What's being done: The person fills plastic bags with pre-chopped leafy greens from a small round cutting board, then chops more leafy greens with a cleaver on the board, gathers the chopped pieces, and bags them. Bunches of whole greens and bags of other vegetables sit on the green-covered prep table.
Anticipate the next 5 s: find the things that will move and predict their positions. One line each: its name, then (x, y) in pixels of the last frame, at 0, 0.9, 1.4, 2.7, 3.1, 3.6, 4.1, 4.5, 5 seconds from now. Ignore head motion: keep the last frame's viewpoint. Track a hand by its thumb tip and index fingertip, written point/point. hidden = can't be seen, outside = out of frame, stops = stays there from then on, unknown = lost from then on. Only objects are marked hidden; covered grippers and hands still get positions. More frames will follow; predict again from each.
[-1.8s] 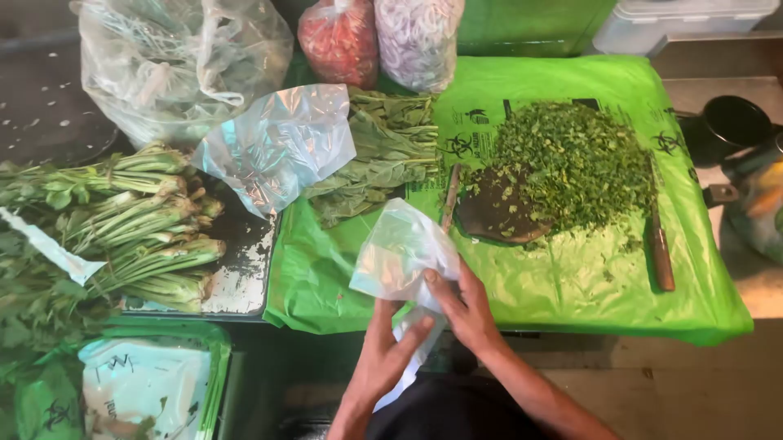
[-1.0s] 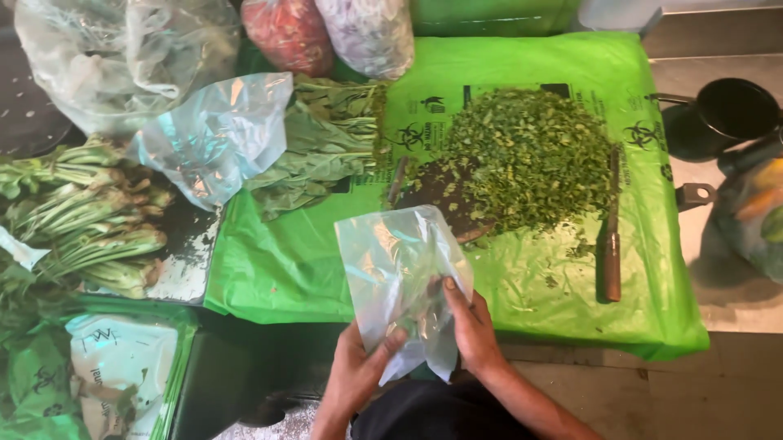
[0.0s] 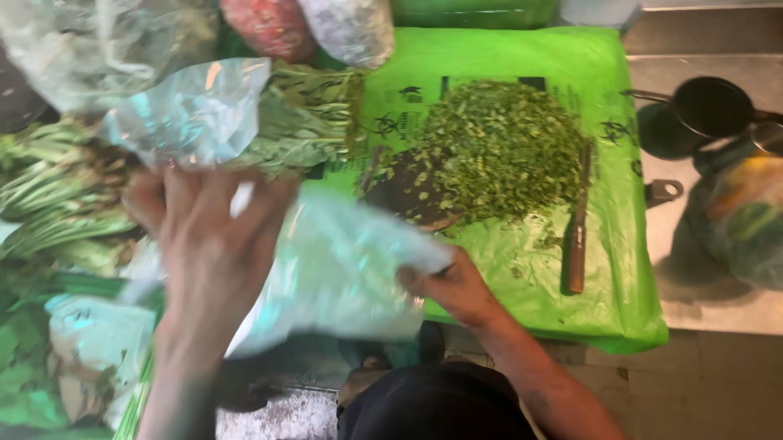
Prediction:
clear plastic bag: (336, 275) (356, 236) (297, 212) (313, 182) (315, 196) (335, 197) (374, 181) (391, 163) (416, 147)
pile of chopped greens: (502, 149) (502, 149) (502, 149) (502, 149) (502, 149) (502, 149) (501, 130) (497, 126) (511, 116)
left hand: (281, 200)/(290, 182) (312, 243)/(324, 261) (208, 185)/(235, 178) (278, 203)/(277, 178) (284, 212)/(293, 209) (304, 195)/(303, 184) (335, 180)/(336, 163) (363, 150)/(361, 140) (409, 131)/(415, 121)
right hand: (397, 281)/(393, 273) (449, 200)/(445, 204) (352, 211)/(368, 174) (346, 135)/(364, 116) (325, 223)/(325, 131) (461, 199)/(533, 144) (486, 163)/(517, 112) (508, 155)/(526, 112) (426, 171)/(439, 138)

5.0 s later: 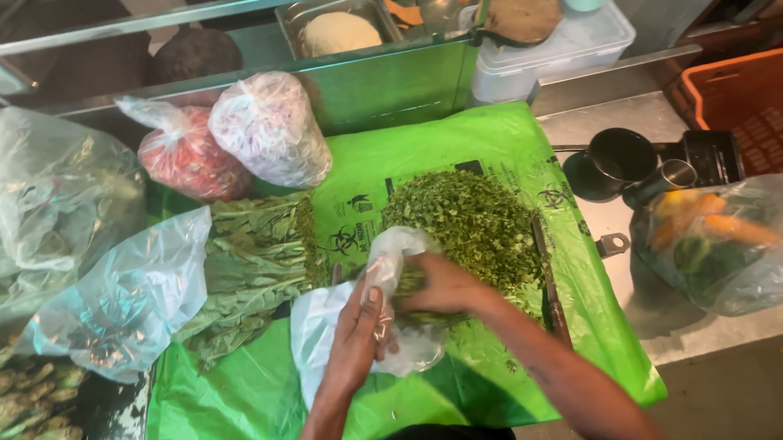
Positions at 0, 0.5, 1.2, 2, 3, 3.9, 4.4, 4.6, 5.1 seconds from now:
clear plastic bag: (385, 299) (346, 308) (350, 324) (358, 316) (354, 322) (335, 319) (330, 326) (319, 335) (298, 345)
pile of chopped greens: (462, 230) (467, 232) (456, 229) (452, 234) (472, 235) (472, 235) (452, 240) (442, 240) (442, 240)
wooden-handled knife: (549, 281) (549, 281) (549, 281) (549, 281) (549, 281) (562, 291) (521, 268) (553, 293) (551, 295)
left hand: (375, 292)/(376, 267) (313, 315)/(325, 291) (296, 328)/(307, 303) (321, 313)/(329, 285) (297, 309)/(312, 280) (276, 312)/(287, 283) (263, 321)/(284, 285) (252, 332)/(266, 301) (219, 343)/(248, 319)
right hand: (400, 311)/(401, 264) (377, 320)/(363, 284) (431, 274)/(424, 207) (467, 255)/(471, 215) (420, 306)/(406, 281) (565, 336)/(582, 318) (532, 302)/(546, 284) (561, 335)/(577, 317) (415, 375)/(408, 307)

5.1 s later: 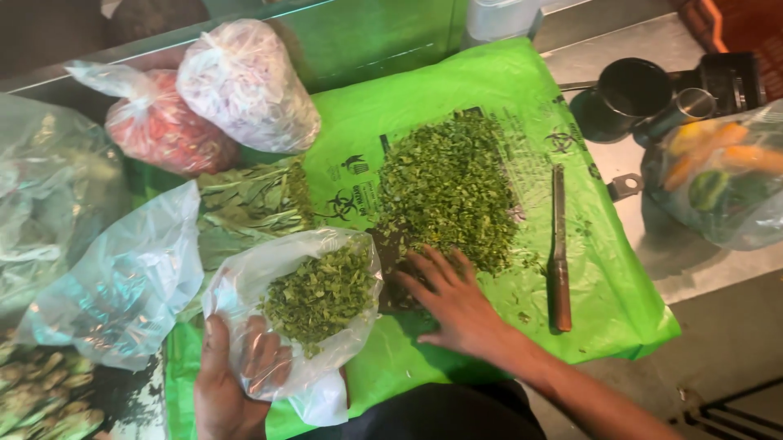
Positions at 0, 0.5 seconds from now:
clear plastic bag: (294, 318) (225, 380)
small round dark cutting board: (398, 269) (365, 285)
left hand: (208, 323)/(237, 296) (121, 432)/(185, 405)
right hand: (416, 336)/(405, 269) (380, 327)/(332, 280)

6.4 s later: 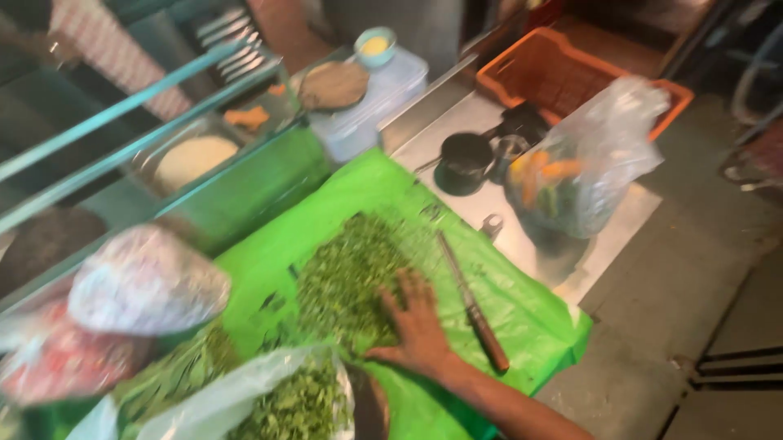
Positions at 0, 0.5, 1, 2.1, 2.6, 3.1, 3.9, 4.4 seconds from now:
pile of chopped greens: (352, 279) (341, 288) (342, 286) (343, 289) (326, 298) (330, 301) outside outside
right hand: (368, 358)/(383, 287) (351, 329)/(344, 296) (367, 300)/(369, 272) (359, 253)/(357, 224) (320, 347)/(292, 298) (340, 326)/(321, 309) (231, 439)/(218, 434) (384, 356)/(395, 299)

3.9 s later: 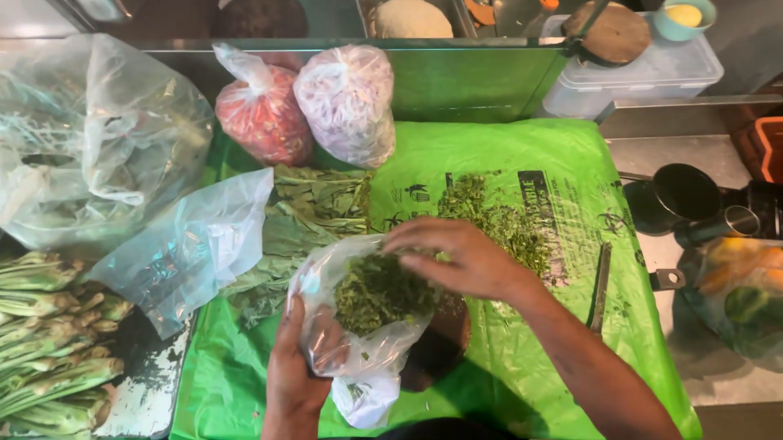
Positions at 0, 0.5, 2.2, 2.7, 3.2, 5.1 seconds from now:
clear plastic bag: (363, 318) (343, 319) hidden hidden (345, 317) hidden
pile of chopped greens: (385, 291) (365, 301) hidden hidden (360, 299) hidden
left hand: (293, 303)/(313, 292) (265, 327)/(287, 312) unknown
right hand: (406, 264)/(392, 251) (510, 292)/(554, 256) (440, 269)/(425, 227) (467, 225)/(469, 213) (508, 225)/(515, 224) (484, 233)/(482, 221)

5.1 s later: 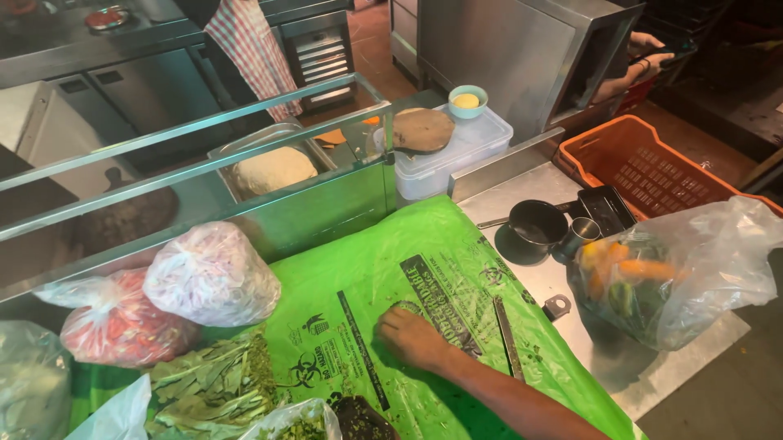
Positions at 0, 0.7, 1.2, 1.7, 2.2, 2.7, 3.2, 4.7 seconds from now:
right hand: (386, 347)/(380, 336) (426, 346)/(434, 342) outside outside/(312, 423) outside outside outside outside

